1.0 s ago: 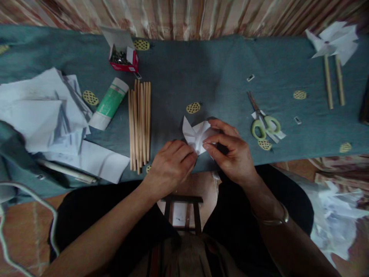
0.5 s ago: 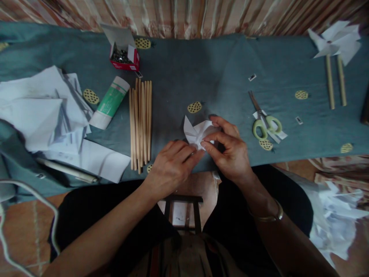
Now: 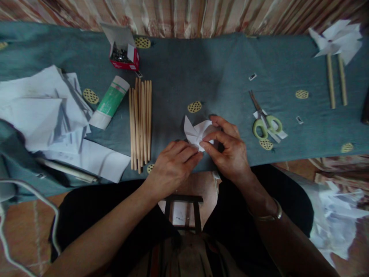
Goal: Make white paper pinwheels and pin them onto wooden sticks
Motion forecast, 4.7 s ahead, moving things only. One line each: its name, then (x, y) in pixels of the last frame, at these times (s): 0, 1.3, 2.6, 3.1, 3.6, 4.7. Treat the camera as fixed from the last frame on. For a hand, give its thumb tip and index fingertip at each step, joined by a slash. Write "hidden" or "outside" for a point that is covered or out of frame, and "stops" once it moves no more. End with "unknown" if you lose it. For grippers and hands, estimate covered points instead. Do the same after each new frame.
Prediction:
left hand: (198, 160)/(202, 156) (198, 157)/(201, 154) (195, 161)/(193, 162) (196, 161)/(194, 161) (199, 163)/(196, 159) (200, 163)/(204, 158)
right hand: (202, 142)/(201, 142) (215, 147)/(201, 140) (211, 158)/(208, 156) (212, 156)/(203, 154) (208, 155)/(206, 156) (204, 147)/(203, 146)

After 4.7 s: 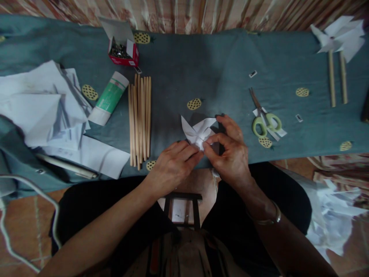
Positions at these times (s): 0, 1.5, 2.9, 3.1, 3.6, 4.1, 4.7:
left hand: (198, 160)/(203, 156) (200, 158)/(203, 155) (199, 157)/(201, 155) (199, 158)/(201, 155) (199, 157)/(202, 154) (199, 157)/(202, 154) (190, 142)/(184, 114)
right hand: (203, 144)/(202, 143) (206, 145)/(202, 142) (206, 149)/(193, 137) (205, 149)/(192, 137) (213, 148)/(198, 137) (215, 148)/(201, 135) (216, 137)/(220, 118)

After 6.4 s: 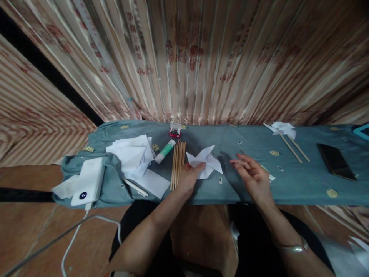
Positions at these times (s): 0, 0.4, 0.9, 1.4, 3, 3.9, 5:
white paper pinwheel: (205, 162) (183, 148) (144, 134) (138, 133) (145, 133) (173, 141) (193, 150)
left hand: (208, 162)/(204, 161) (186, 149)/(182, 148) (148, 135)/(145, 137) (142, 134)/(139, 134) (150, 134)/(147, 135) (177, 142)/(173, 140) (196, 151)/(193, 150)
right hand: (235, 163)/(236, 156) (218, 166)/(216, 166) (190, 151)/(187, 147) (175, 132)/(174, 131) (171, 131)/(174, 130) (208, 167)/(207, 168) (210, 170)/(205, 170)

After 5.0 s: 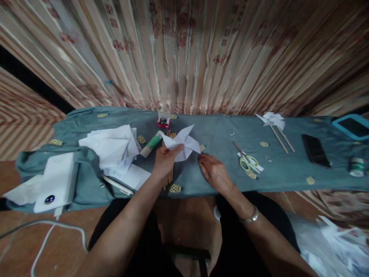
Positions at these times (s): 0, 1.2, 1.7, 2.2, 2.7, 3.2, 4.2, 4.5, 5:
white paper pinwheel: (182, 144) (196, 155) (195, 156) (196, 156) stops
left hand: (186, 145)/(182, 143) (198, 158)/(196, 157) (198, 159)/(196, 158) (198, 160)/(197, 159) stops
right hand: (200, 164)/(195, 164) (200, 160)/(198, 159) (200, 160)/(198, 159) (200, 160)/(203, 153) (200, 162)/(206, 145) (199, 161)/(205, 148) (198, 161)/(203, 149) stops

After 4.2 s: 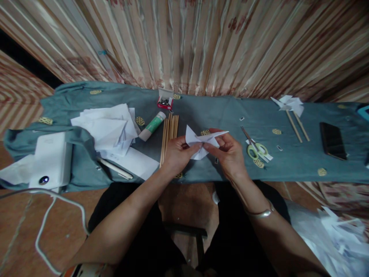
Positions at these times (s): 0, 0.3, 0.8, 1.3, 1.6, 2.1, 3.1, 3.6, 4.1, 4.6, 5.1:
white paper pinwheel: (202, 143) (201, 143) (201, 144) (204, 141) (207, 143) (213, 145) (226, 165) (228, 178) (214, 182) (210, 177) (209, 176)
metal thumbtack: (203, 144) (202, 144) (201, 145) (205, 141) (207, 144) (214, 145) hidden hidden hidden hidden hidden
wooden stick: hidden hidden hidden hidden hidden hidden (205, 146) (208, 181) (201, 188) stops
left hand: (204, 144)/(201, 143) (204, 145)/(201, 144) (205, 147)/(201, 144) (195, 144)/(195, 137) (180, 140)/(183, 137) (177, 141)/(177, 135) (206, 154)/(204, 149) (216, 176)/(213, 183) (207, 187)/(203, 190) (204, 185)/(200, 188) (203, 186)/(200, 192)
right hand: (203, 145)/(210, 133) (202, 146)/(209, 133) (201, 144)/(208, 135) (206, 142)/(208, 134) (208, 144)/(210, 136) (216, 146)/(217, 138) (231, 165)/(235, 151) (235, 177)/(236, 162) (221, 180)/(220, 173) (218, 177)/(216, 161) (218, 176)/(215, 160)

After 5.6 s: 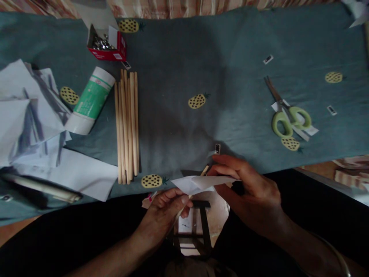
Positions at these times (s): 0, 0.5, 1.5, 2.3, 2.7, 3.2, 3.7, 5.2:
white paper pinwheel: (202, 184) (201, 183) (203, 172) (201, 159) (200, 165) (201, 164) (199, 162) (193, 114)
metal thumbtack: hidden hidden (205, 172) (201, 159) (200, 165) (201, 164) (199, 162) (196, 114)
wooden stick: (189, 199) (188, 200) (190, 222) (194, 225) (197, 224) (199, 224) (199, 221) (179, 190)
left hand: (191, 196)/(192, 201) (189, 196)/(191, 204) (201, 218)/(200, 203) (208, 216)/(204, 210) (207, 212)/(206, 213) (208, 211)/(207, 213) (209, 209)/(207, 210) (199, 183)/(194, 163)
right hand: (218, 179)/(211, 158) (217, 181)/(210, 157) (206, 174)/(203, 163) (199, 167)/(203, 154) (197, 172)/(204, 161) (200, 168)/(203, 159) (194, 167)/(205, 156) (215, 148)/(205, 128)

